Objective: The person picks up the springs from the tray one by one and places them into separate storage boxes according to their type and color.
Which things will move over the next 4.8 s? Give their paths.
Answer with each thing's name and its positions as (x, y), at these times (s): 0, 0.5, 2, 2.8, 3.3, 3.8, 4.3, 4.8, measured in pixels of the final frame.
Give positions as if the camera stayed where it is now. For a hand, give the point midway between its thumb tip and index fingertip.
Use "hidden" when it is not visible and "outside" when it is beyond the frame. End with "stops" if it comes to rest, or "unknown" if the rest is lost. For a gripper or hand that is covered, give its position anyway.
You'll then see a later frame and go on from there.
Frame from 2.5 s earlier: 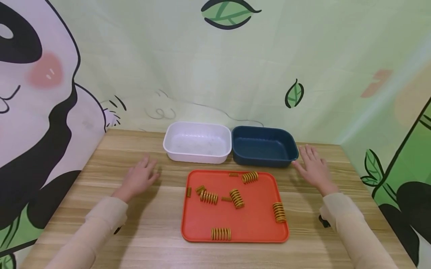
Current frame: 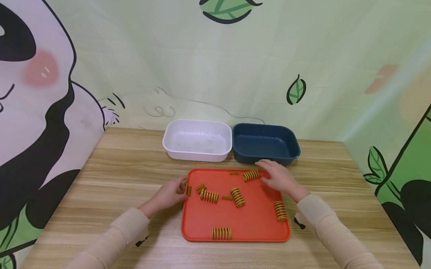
large yellow spring: (251, 176) (251, 176) (252, 179) (255, 173) (257, 165) (256, 159) (259, 150) (260, 144)
right hand: (252, 168) (248, 172) (246, 176) (249, 171) (251, 164) (251, 158) (253, 151) (255, 145)

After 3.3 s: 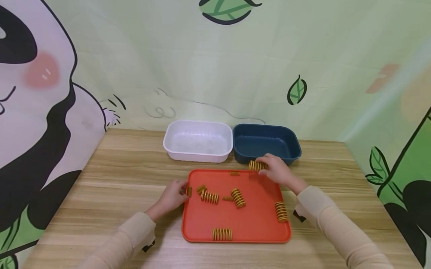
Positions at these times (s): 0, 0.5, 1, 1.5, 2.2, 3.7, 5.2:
large yellow spring: (257, 166) (257, 160) (259, 151) (261, 145) (260, 140) (256, 140) (254, 147)
right hand: (251, 165) (251, 158) (254, 151) (256, 145) (253, 141) (250, 140) (249, 146)

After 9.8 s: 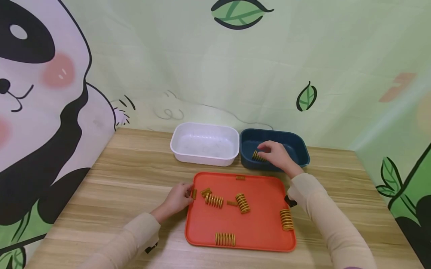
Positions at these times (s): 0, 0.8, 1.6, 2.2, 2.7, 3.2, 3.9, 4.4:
right hand: (252, 149) (247, 154) (241, 164) (238, 171) (237, 174) stops

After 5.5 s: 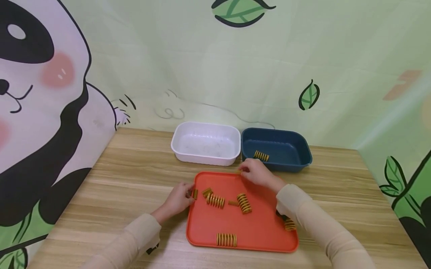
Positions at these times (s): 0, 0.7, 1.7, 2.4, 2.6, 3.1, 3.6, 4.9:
small yellow spring: (240, 169) (237, 160) (230, 151) (224, 148) (223, 147) (220, 149) (218, 145) (214, 153)
right hand: (235, 169) (232, 161) (228, 150) (221, 148) (221, 148) (218, 148) (216, 145) (212, 151)

